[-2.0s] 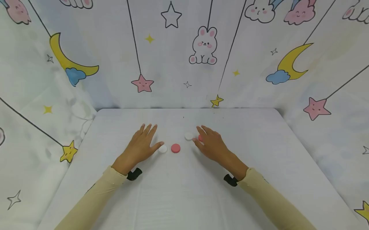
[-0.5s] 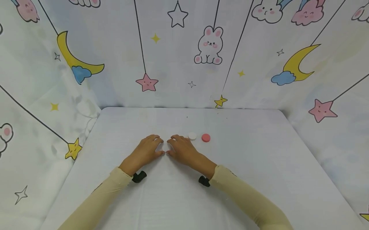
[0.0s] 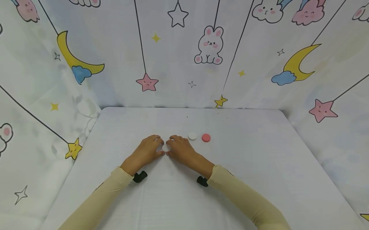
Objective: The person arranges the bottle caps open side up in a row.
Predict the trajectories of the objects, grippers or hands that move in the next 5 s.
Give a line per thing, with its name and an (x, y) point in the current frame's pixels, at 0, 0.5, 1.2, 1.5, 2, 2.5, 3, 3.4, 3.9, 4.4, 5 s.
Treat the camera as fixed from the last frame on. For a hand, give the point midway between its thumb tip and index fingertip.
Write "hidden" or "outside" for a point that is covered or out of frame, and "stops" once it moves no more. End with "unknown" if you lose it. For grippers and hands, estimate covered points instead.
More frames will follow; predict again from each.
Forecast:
left hand: (164, 149) (165, 150) (163, 148) (164, 147) (165, 146) (165, 145) (164, 145) (163, 147) (163, 149) (163, 149) (173, 148)
right hand: (167, 149) (167, 149) (168, 145) (167, 145) (166, 145) (166, 139) (167, 142) (167, 145) (166, 147) (167, 146) (178, 141)

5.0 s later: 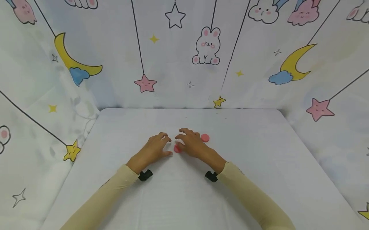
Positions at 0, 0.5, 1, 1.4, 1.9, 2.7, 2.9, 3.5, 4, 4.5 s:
red bottle cap: (177, 148) (177, 148) (178, 148) (178, 148) (178, 148) (179, 148) (179, 147) (180, 140) stops
left hand: (172, 149) (178, 149) (178, 150) (178, 150) (178, 150) (177, 149) (177, 148) (179, 143) stops
right hand: (176, 142) (182, 146) (181, 148) (181, 148) (180, 149) (180, 149) (180, 148) (181, 142) (180, 143) (180, 137)

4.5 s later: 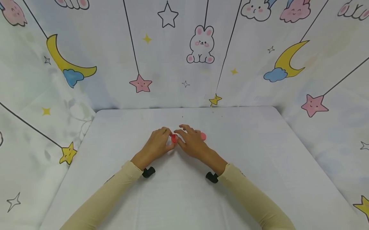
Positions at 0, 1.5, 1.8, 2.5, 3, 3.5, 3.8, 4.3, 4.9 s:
red bottle cap: (174, 139) (174, 145) (174, 145) stops
left hand: (174, 140) (174, 147) (174, 148) (175, 147) (180, 141) (186, 137) stops
right hand: (176, 136) (177, 145) (177, 146) (178, 144) (186, 139) (190, 137) stops

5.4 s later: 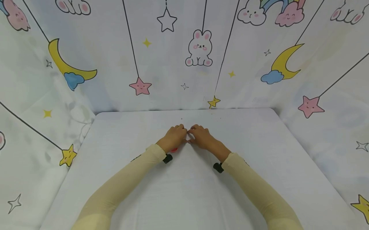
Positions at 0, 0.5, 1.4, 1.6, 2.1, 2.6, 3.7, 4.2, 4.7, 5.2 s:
white bottle cap: (188, 137) (187, 135) (186, 131) (186, 132) (187, 136) (188, 141) (186, 146) stops
left hand: (187, 139) (187, 137) (189, 134) (188, 135) (187, 138) (187, 143) (187, 149) (187, 149) (194, 140) (200, 137)
right hand: (188, 138) (188, 137) (190, 132) (189, 131) (189, 135) (190, 143) (189, 147) (189, 145) (200, 135) (204, 137)

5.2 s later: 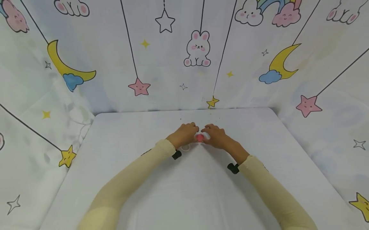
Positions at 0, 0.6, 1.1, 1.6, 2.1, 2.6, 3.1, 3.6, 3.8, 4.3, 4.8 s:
red bottle cap: (200, 138) (201, 138) (201, 137) (201, 137) (200, 137) (200, 134) (198, 129) (198, 133) (198, 135) (198, 139) (199, 144)
left hand: (199, 137) (200, 138) (200, 138) (200, 138) (200, 138) (198, 137) (201, 133) (200, 135) (199, 137) (199, 140) (200, 145)

